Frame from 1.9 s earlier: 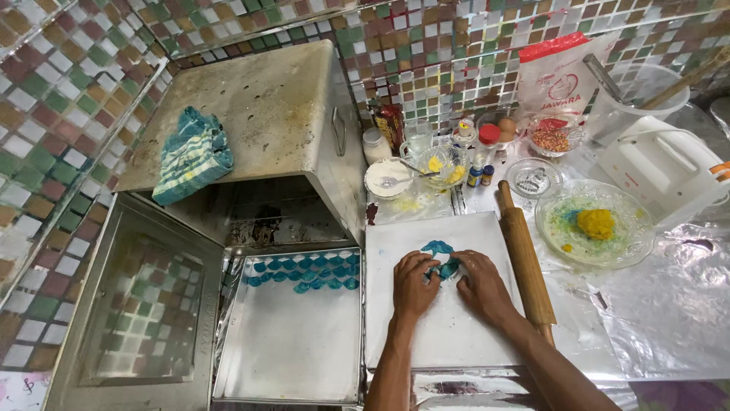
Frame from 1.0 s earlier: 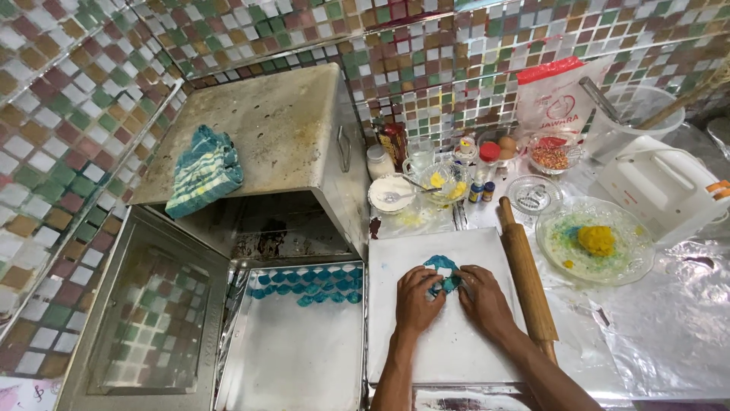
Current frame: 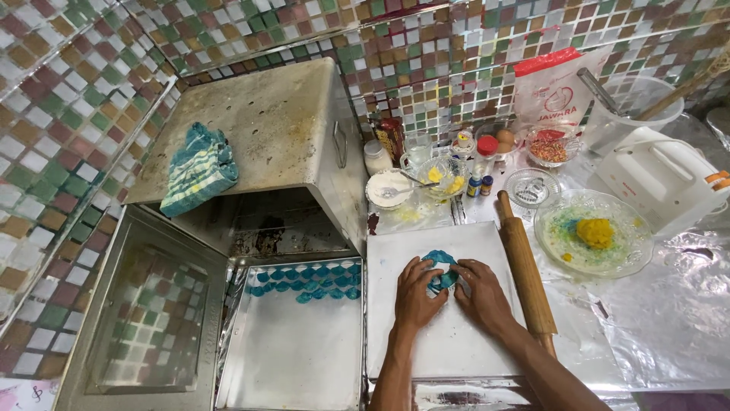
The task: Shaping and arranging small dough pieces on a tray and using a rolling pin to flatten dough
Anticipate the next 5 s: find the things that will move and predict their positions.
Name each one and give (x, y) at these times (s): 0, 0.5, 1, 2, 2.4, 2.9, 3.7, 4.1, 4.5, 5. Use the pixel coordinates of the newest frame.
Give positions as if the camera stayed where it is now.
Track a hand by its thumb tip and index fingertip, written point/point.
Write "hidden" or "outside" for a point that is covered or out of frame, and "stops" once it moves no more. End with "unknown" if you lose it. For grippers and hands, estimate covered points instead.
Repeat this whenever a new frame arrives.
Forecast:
left hand: (445, 291)/(442, 273) (446, 290)/(441, 274) (446, 290)/(441, 274) (439, 281)/(442, 274) (438, 280)/(441, 275) (416, 272)/(419, 259) (442, 282)/(442, 275) (440, 281)/(438, 269) (431, 277)/(431, 268) (430, 278)/(430, 269)
right hand: (458, 284)/(449, 266) (458, 283)/(450, 266) (453, 285)/(449, 267) (447, 284)/(447, 270) (448, 286)/(449, 267) (453, 278)/(453, 261) (446, 287)/(446, 269) (445, 288)/(446, 270) (447, 290)/(441, 273) (444, 279)/(444, 278)

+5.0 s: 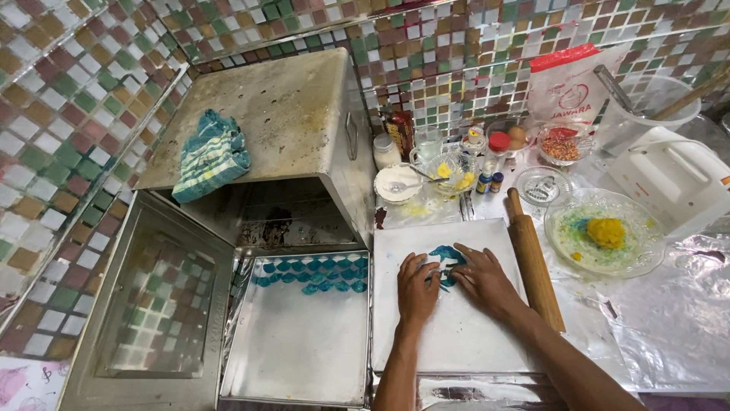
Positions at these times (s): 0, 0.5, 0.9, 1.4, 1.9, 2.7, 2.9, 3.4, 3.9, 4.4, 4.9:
small metal cookie cutter: (452, 274) (474, 251) stops
shell-shaped blue dough piece: hidden (454, 276) (454, 276) (454, 276) (454, 276) (453, 273) (453, 272) (425, 273) (341, 278) hidden hidden
left hand: (437, 273)/(438, 264) (443, 277)/(442, 276) (449, 287)/(438, 287) (457, 293)/(449, 294) (446, 281)/(444, 271) (455, 276)/(456, 273) (448, 273)/(446, 259) (425, 277)/(425, 265) (340, 287)/(333, 280) (289, 295)/(286, 282) (293, 291)/(293, 285)
right hand: (452, 274)/(452, 274) (476, 254)/(473, 256) stops

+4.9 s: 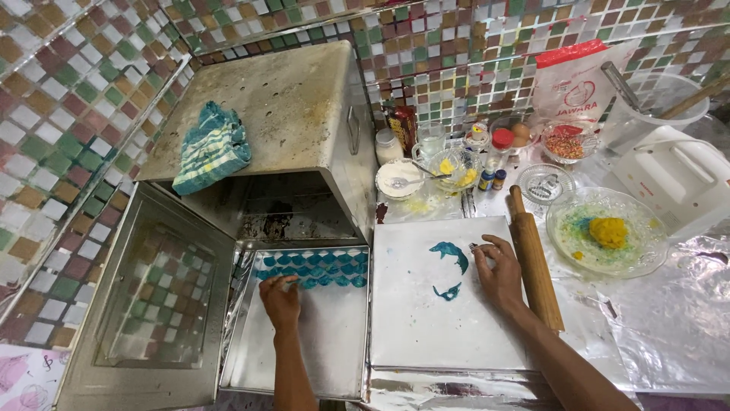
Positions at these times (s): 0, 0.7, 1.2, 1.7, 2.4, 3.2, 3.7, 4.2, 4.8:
small metal cookie cutter: (473, 248) (472, 246) (474, 246) (473, 247) (467, 253) (471, 252) (470, 251) (471, 253) (463, 259)
blue dough: (452, 251) (452, 251) (452, 251) (452, 251) (452, 251) (457, 266) (453, 290) (444, 271) (421, 254)
left hand: (294, 285)/(294, 278) (295, 286)/(294, 280) (286, 286)/(282, 274) (282, 281)/(276, 274) (418, 258)/(420, 249) (449, 262)/(453, 261) (448, 306)/(458, 272) (443, 270)/(451, 262) (419, 253)/(419, 236)
right hand: (476, 251)/(474, 253) (475, 250)/(475, 253) (476, 249)/(475, 253) (476, 251)/(476, 254) (466, 259)/(466, 258) (472, 253)/(471, 253) (472, 253)/(471, 254) (470, 255)/(469, 255) (459, 265)/(460, 261)

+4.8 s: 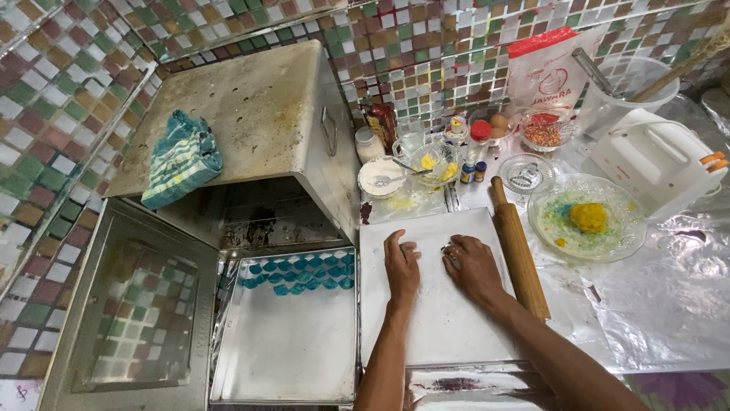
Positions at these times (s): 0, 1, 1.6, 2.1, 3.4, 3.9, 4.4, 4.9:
small metal cookie cutter: (448, 251) (451, 227) stops
blue dough: (405, 250) (426, 259) (457, 259) hidden (416, 244) (416, 250) (416, 255) (416, 261)
left hand: (404, 248)/(403, 232) (416, 239)/(442, 240) (409, 238)/(424, 228) (413, 239)/(425, 228) (418, 248)/(419, 235) (403, 238)/(407, 258) (416, 242)/(423, 237) (418, 244)/(422, 231)
right hand: (445, 258)/(446, 254) (427, 264)/(425, 251) (445, 247)/(452, 262) (463, 246)/(455, 265) (443, 249)/(435, 262) stops

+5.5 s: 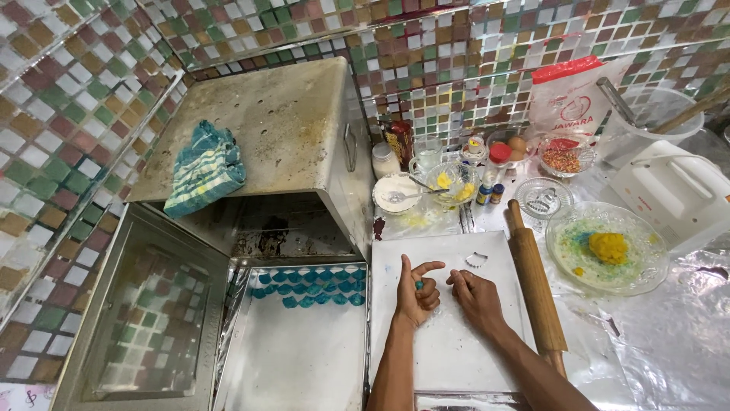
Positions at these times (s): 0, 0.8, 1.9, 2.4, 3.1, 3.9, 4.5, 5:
wooden rolling pin: (537, 290) (537, 290) (537, 290) (538, 283) (508, 283) (478, 283) (480, 289) (481, 292)
blue dough: (420, 284) (428, 269) (440, 278) (439, 281) (451, 293) stops
left hand: (403, 256)/(444, 264) (419, 258)/(434, 252) (448, 274)/(443, 253) (443, 276)/(443, 259) (405, 273)/(406, 261) (420, 253)/(422, 256) (428, 271)/(415, 254) (430, 272)/(412, 253)
right hand: (456, 272)/(449, 286) (456, 272)/(451, 290) (457, 274)/(455, 267) (525, 284)/(545, 266) (502, 303)/(507, 268) (468, 264)/(471, 254) (470, 278)/(474, 254) (464, 278)/(472, 256)

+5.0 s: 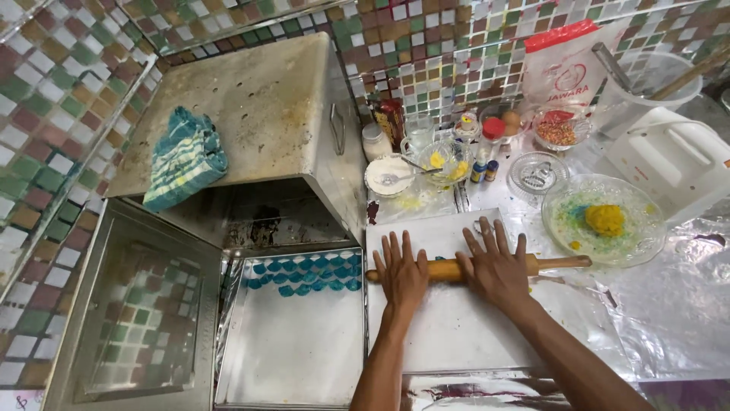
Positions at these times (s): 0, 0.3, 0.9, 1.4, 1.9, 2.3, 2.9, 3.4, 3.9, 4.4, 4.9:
wooden rolling pin: (474, 268) (471, 252) (474, 272) (473, 272) (471, 254) (469, 248) (470, 247) (470, 248) (471, 249) (471, 258) (473, 275)
left hand: (423, 251)/(405, 232) (418, 228)/(396, 204) (421, 257)/(409, 238) (422, 254)/(408, 233) (417, 230)/(403, 206) (416, 223)/(401, 200) (421, 224)/(402, 202) (421, 224)/(402, 204) (421, 226)/(403, 206) (423, 240)/(407, 217) (427, 259)/(410, 237)
right hand: (457, 255)/(465, 232) (449, 223)/(464, 202) (456, 264)/(467, 237) (452, 257)/(468, 233) (445, 222)/(465, 202) (445, 212)/(465, 194) (449, 213)/(467, 195) (449, 215)/(467, 196) (450, 218)/(468, 199) (452, 239)/(468, 212) (451, 273)/(462, 245)

